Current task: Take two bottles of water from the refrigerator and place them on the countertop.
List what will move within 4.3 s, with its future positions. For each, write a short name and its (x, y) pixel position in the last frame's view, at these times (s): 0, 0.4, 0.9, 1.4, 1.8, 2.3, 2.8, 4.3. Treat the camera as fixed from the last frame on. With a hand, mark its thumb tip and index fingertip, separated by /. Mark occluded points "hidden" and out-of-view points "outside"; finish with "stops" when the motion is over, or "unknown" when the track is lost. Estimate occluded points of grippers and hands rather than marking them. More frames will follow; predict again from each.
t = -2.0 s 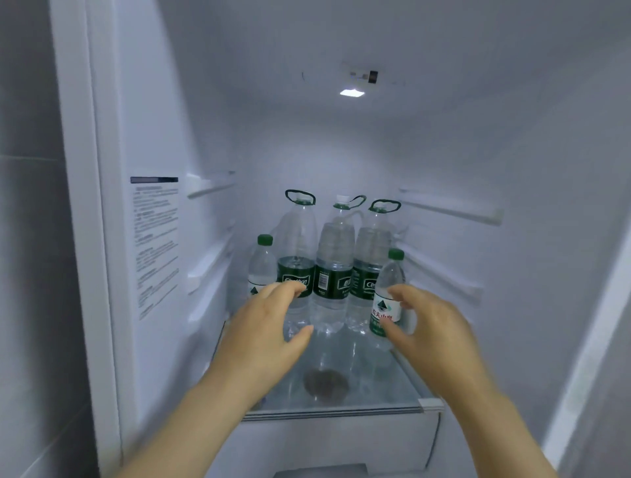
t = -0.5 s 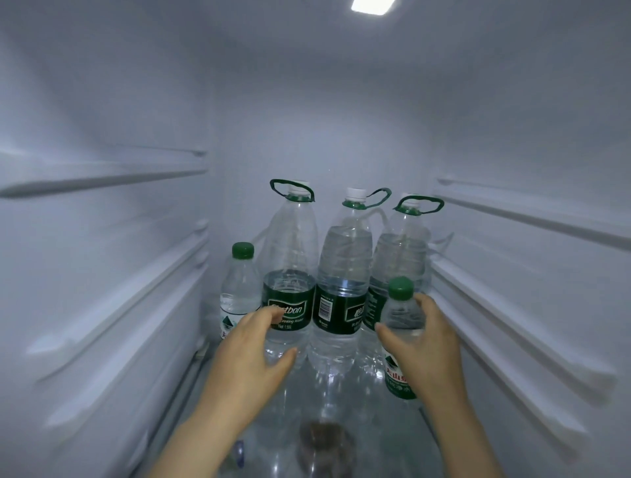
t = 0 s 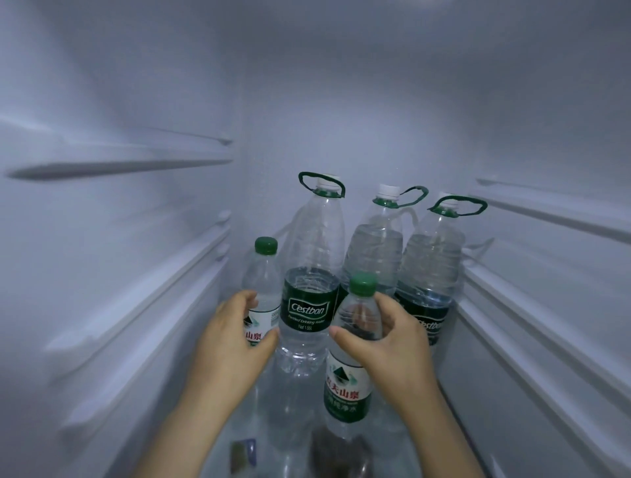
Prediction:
small green-capped water bottle: (353, 355) (344, 351) (344, 350) (346, 354) (357, 392) outside hidden hidden
small green-capped water bottle: (260, 299) (260, 299) (259, 304) (269, 344) (270, 381) outside hidden hidden
left hand: (275, 333)/(258, 295) (276, 308)/(240, 269) (282, 314)/(258, 297) (296, 359)/(277, 323) (299, 406)/(281, 358) outside unknown
right hand: (331, 334)/(346, 303) (328, 328)/(341, 303) (325, 335)/(341, 302) (320, 373)/(341, 342) (321, 405)/(351, 378) outside unknown

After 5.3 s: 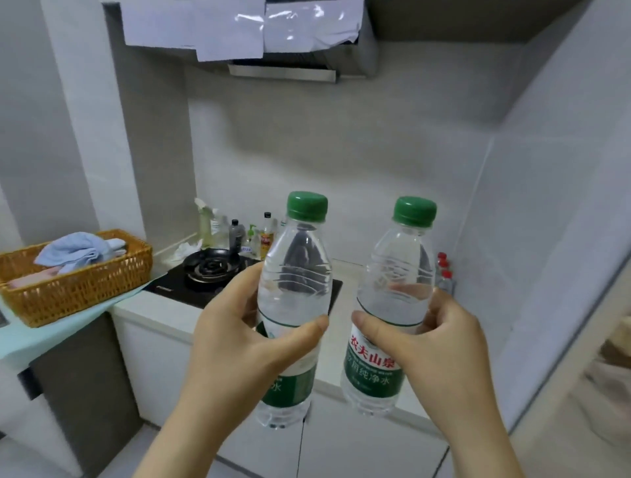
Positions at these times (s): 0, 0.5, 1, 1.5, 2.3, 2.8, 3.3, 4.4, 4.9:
small green-capped water bottle: (390, 309) (398, 256) (412, 240) (422, 230) (409, 247) (409, 269) (402, 286) stops
small green-capped water bottle: (293, 311) (324, 236) (358, 220) (382, 214) (370, 226) (376, 244) (372, 264) (367, 270) (368, 270)
left hand: (325, 333)/(317, 284) (343, 255)/(337, 225) (374, 234)/(368, 211) (393, 226)/(388, 209) (379, 236)/(375, 223) (382, 254)/(379, 240) (376, 274)/(373, 262) (373, 278)/(367, 268) (374, 278)/(368, 268)
right hand: (355, 326)/(382, 293) (368, 257)/(390, 239) (389, 239)/(407, 226) (405, 228)/(418, 220) (393, 242)/(405, 236) (396, 266)/(407, 260) (391, 281)/(402, 280) (387, 285)/(399, 278) (388, 285)/(398, 284)

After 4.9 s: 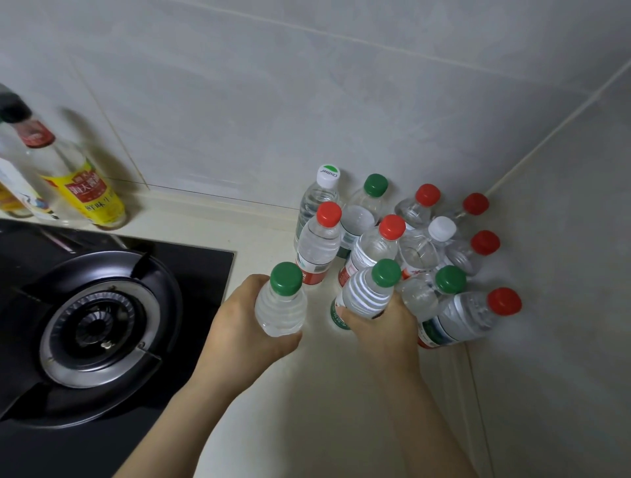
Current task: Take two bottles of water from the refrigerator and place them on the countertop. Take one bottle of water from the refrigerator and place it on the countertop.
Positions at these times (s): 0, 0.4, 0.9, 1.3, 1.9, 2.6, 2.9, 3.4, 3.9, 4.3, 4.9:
small green-capped water bottle: (281, 307) (294, 305) (313, 292) (321, 288) (323, 288) (313, 329) (313, 329) (313, 329) (313, 329) hidden hidden
left hand: (302, 333)/(282, 299) (313, 329)/(294, 297) (331, 315)/(317, 276) (338, 307)/(324, 268) (339, 302)/(326, 270) (307, 331)/(309, 268) (156, 452)/(190, 287) unknown
right hand: (340, 309)/(363, 296) (355, 336)/(373, 313) (375, 356)/(377, 330) (376, 362)/(379, 335) (374, 364)/(378, 339) (374, 345)/(380, 300) (344, 392)/(348, 306) unknown

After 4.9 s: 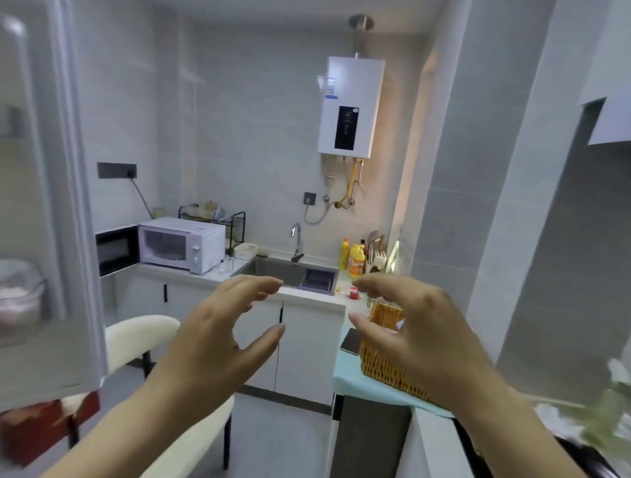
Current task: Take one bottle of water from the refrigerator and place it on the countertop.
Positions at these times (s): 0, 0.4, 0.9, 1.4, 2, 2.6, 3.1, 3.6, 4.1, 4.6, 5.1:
left hand: (287, 333)/(288, 288) (170, 314)/(161, 272) outside unknown
right hand: (348, 319)/(349, 285) (228, 292)/(226, 261) outside outside outside unknown

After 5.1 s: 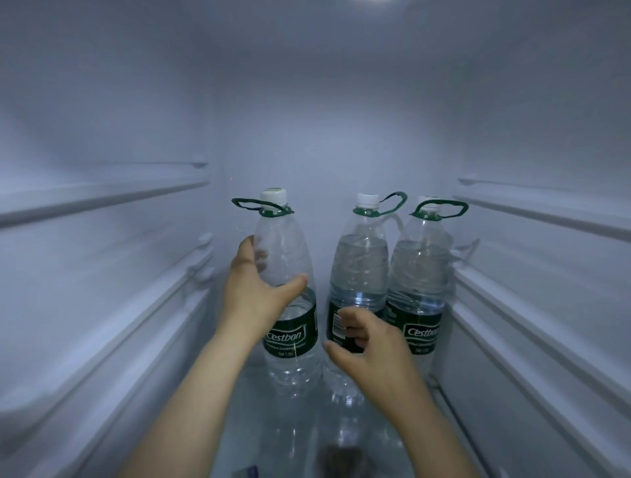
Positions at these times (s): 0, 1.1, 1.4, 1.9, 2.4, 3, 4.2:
large C'estbon water bottle with green handle: (285, 296) (266, 311) (266, 313) (283, 349) outside hidden hidden
left hand: (305, 275)/(260, 235) (287, 306)/(244, 258) (296, 328)/(232, 252) (316, 452)/(214, 292) unknown
right hand: (321, 342)/(333, 308) (264, 397)/(286, 335) (276, 427)/(297, 348) outside/(323, 383) outside unknown

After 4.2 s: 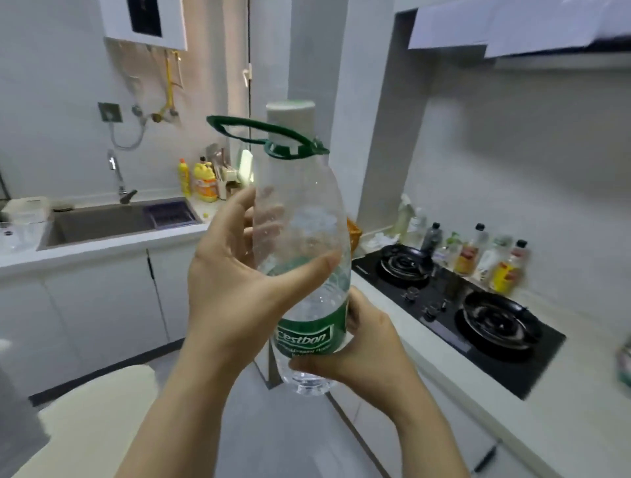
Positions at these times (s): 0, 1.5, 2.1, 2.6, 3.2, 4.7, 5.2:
large C'estbon water bottle with green handle: (303, 264) outside outside outside outside outside outside
left hand: (337, 266)/(279, 184) outside outside outside outside outside outside
right hand: (293, 374)/(310, 294) outside outside outside outside outside unknown

